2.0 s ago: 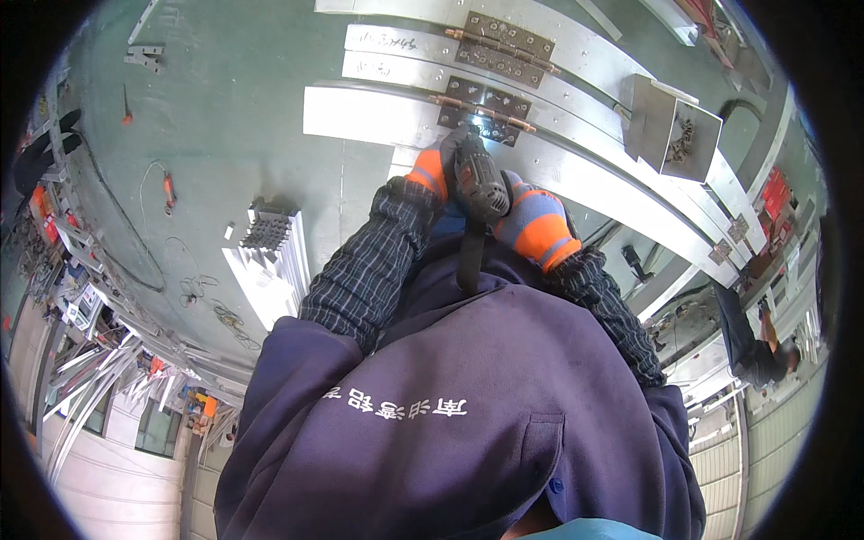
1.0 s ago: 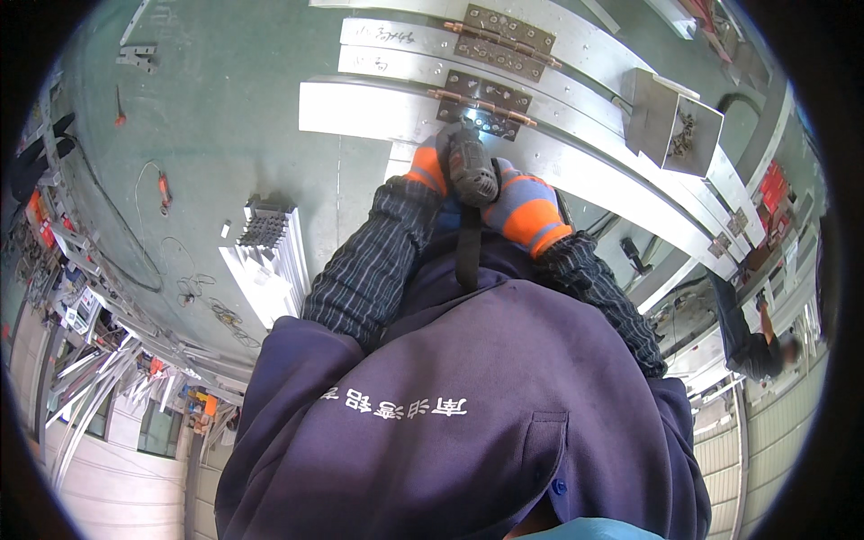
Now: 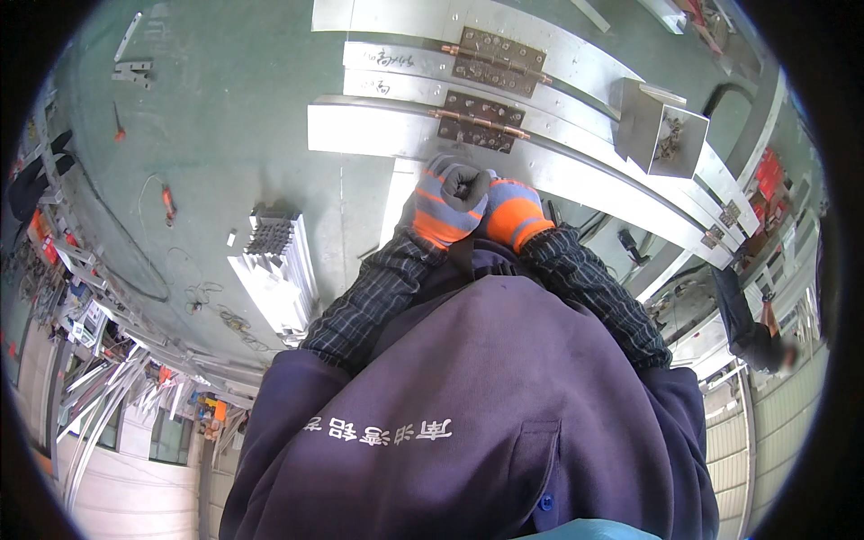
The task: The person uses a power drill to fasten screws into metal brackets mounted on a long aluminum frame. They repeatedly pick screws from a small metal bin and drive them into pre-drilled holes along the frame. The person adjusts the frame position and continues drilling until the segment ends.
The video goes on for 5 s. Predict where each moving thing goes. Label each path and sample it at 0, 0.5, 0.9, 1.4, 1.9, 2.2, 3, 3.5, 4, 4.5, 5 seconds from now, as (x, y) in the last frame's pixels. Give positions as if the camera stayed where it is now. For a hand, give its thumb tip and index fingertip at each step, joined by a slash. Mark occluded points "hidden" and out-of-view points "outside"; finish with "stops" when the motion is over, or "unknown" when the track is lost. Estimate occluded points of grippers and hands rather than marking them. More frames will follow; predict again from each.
dark gray cordless power drill: (463, 182) (471, 190) (474, 190) (475, 192) (476, 193) (476, 193) (475, 193) (475, 192) (476, 189) (481, 175) (474, 164)
left hand: (481, 180)/(475, 178) (493, 180)/(483, 180) (495, 176)/(485, 177) (494, 178)/(487, 176) (495, 178)/(488, 176) (496, 177)/(488, 175) (497, 179)/(487, 178) (496, 181)/(488, 177) (496, 176)/(487, 174) (500, 166)/(492, 164) (474, 158)/(471, 149)
right hand: (480, 210)/(488, 185) (490, 217)/(495, 192) (492, 215)/(496, 191) (486, 220)/(496, 192) (486, 220)/(497, 190) (487, 221)/(497, 188) (489, 220)/(496, 193) (491, 219)/(497, 190) (490, 217)/(500, 188) (501, 207)/(507, 190) (481, 193)/(492, 170)

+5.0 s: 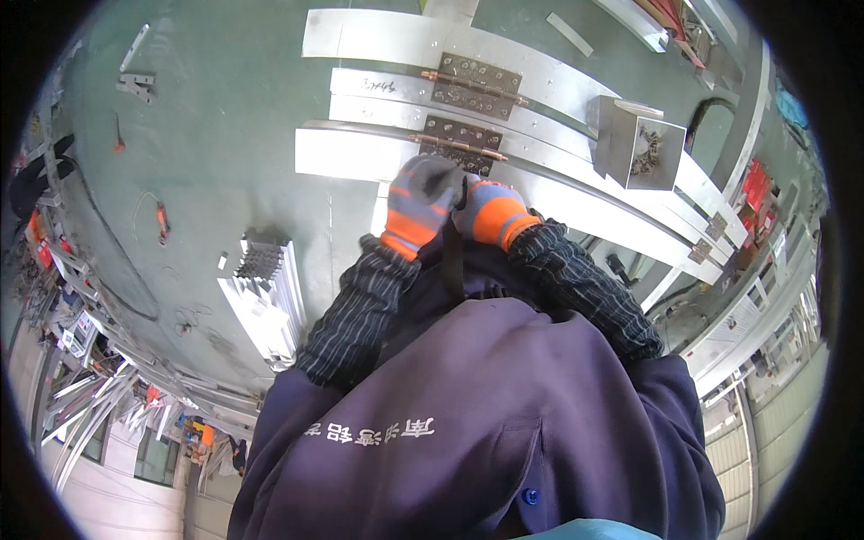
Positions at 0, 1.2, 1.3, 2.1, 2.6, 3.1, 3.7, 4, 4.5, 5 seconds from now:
dark gray cordless power drill: (452, 186) (543, 238) (547, 237) (553, 238) (533, 228) (496, 197) (486, 184) (485, 184) (473, 184) (476, 176)
small metal screw: hidden hidden hidden (517, 170) (495, 168) hidden hidden hidden hidden hidden
left hand: (451, 180)/(447, 171) (614, 142)/(611, 131) (616, 148)/(619, 131) (505, 156)/(520, 163) (486, 158)/(493, 166) (471, 141)/(487, 154) (469, 143)/(482, 150) (469, 144)/(484, 153) (498, 185)/(494, 174) (500, 176)/(492, 173)
right hand: (459, 216)/(471, 194) (550, 268)/(551, 242) (555, 266)/(556, 238) (548, 272)/(555, 225) (539, 262)/(537, 216) (503, 233)/(512, 195) (493, 219)/(504, 187) (489, 215)/(503, 188) (478, 215)/(488, 205) (477, 214)/(488, 202)

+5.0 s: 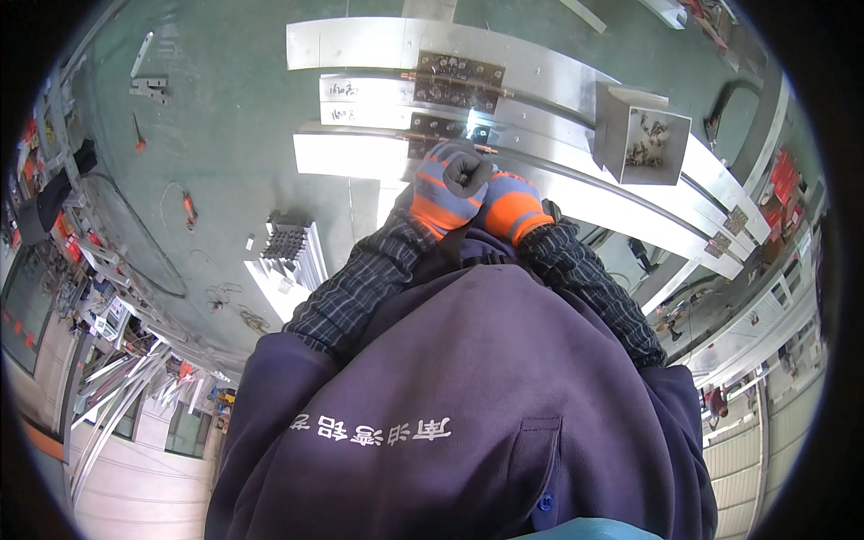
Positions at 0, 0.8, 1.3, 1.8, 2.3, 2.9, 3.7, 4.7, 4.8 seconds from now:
dark gray cordless power drill: (466, 171) (467, 180) (466, 183) (470, 181) (476, 186) stops
right hand: (469, 207)/(483, 194) (471, 218)/(491, 197) (472, 214)/(490, 199) (478, 214)/(494, 189) (487, 215)/(498, 189) stops

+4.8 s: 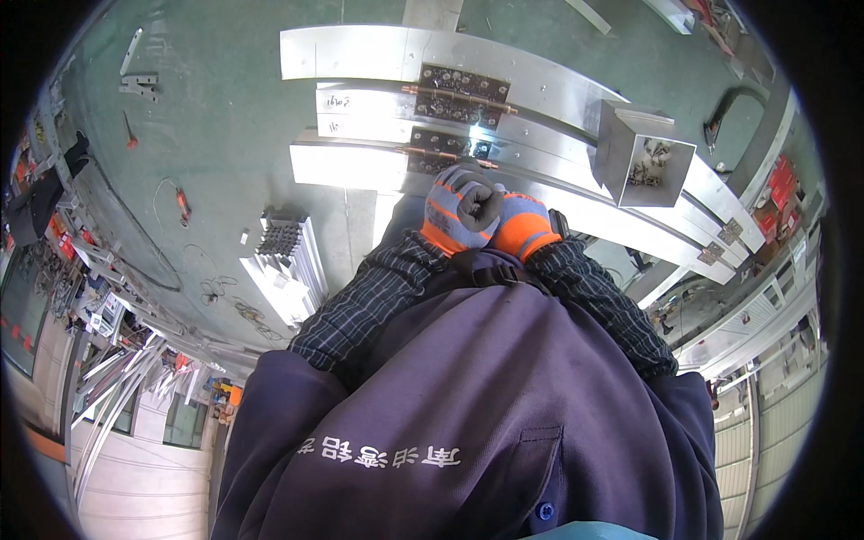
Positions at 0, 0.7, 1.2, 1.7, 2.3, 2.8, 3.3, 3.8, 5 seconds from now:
dark gray cordless power drill: (479, 204) (480, 203) (480, 197) (485, 166) (500, 235) (520, 244) (549, 236) (506, 228) (485, 234)
left hand: (498, 198)/(487, 196) (499, 195)/(489, 195) (500, 190)/(488, 190) (497, 166)/(491, 160) (639, 165)/(647, 151) (632, 139)/(637, 126) (523, 183)/(523, 167) (457, 154)/(443, 126) (446, 167)/(453, 160)
right hand: (485, 228)/(496, 199) (484, 227)/(496, 201) (485, 223)/(495, 200) (480, 199)/(491, 191) (508, 260)/(521, 236) (526, 272)/(534, 243) (545, 262)/(553, 232) (504, 258)/(511, 221) (480, 267)/(488, 220)

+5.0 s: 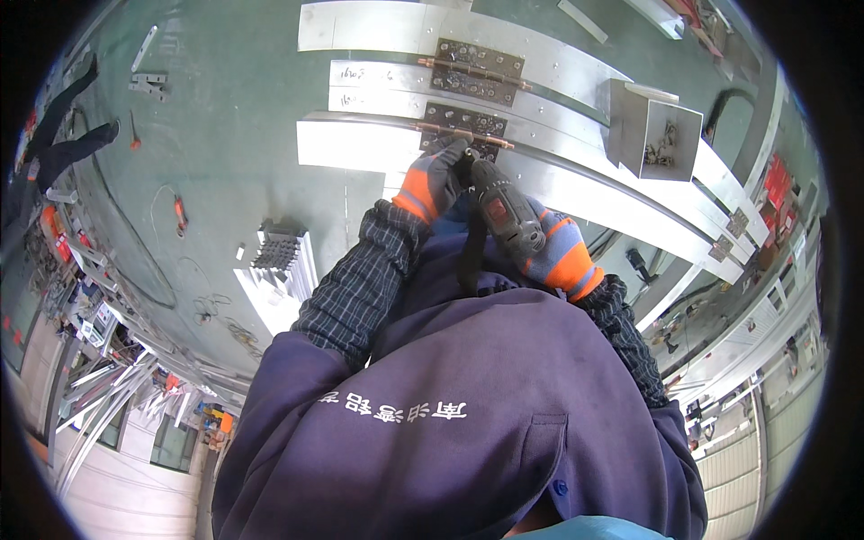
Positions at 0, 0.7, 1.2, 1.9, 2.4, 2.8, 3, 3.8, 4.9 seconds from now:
dark gray cordless power drill: (506, 209) (506, 222) (502, 197) (507, 198) (481, 176) (478, 168) (480, 167) (463, 163) (460, 164)
small metal screw: hidden (464, 166) (465, 148) (469, 148) hidden hidden hidden hidden hidden
left hand: (459, 152)/(466, 145) (464, 153)/(467, 151) (460, 139)/(465, 133) (465, 140)/(473, 132) (468, 150)/(472, 136) (468, 148)/(477, 141) (469, 148)/(478, 142) (480, 157)/(476, 149) (478, 155)/(475, 148)
right hand: (502, 245)/(508, 195) (514, 251)/(509, 207) (501, 231)/(502, 192) (511, 231)/(506, 195) (486, 207)/(497, 174) (485, 199)/(497, 171) (484, 198)/(497, 172) (471, 199)/(489, 176) (471, 197)/(486, 178)

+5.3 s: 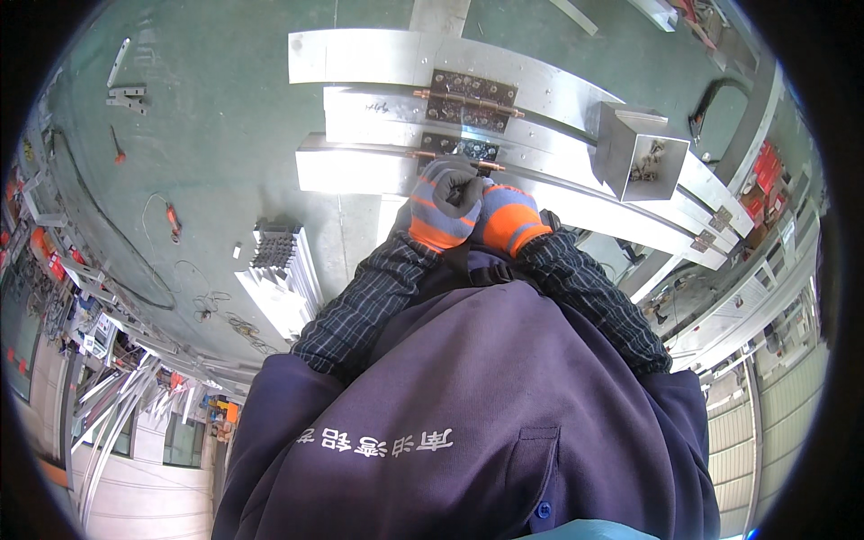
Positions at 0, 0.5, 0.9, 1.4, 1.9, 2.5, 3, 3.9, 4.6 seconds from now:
dark gray cordless power drill: (458, 190) (461, 193) (463, 195) (464, 196) (466, 196) (466, 198) (467, 198) (473, 192) (471, 169)
left hand: (476, 185)/(472, 179) (479, 185)/(474, 177) (481, 185)/(476, 179) (484, 187)/(478, 181) (486, 188)/(480, 182) (489, 189)/(481, 184) (488, 191)/(482, 186) (494, 185)/(485, 181) (480, 173)/(477, 162)
right hand: (468, 219)/(482, 198) (470, 220)/(485, 198) (476, 220)/(487, 195) (478, 225)/(491, 195) (483, 227)/(492, 197) (482, 228)/(493, 197) (485, 225)/(494, 198) (488, 225)/(494, 198) (474, 202)/(485, 187)

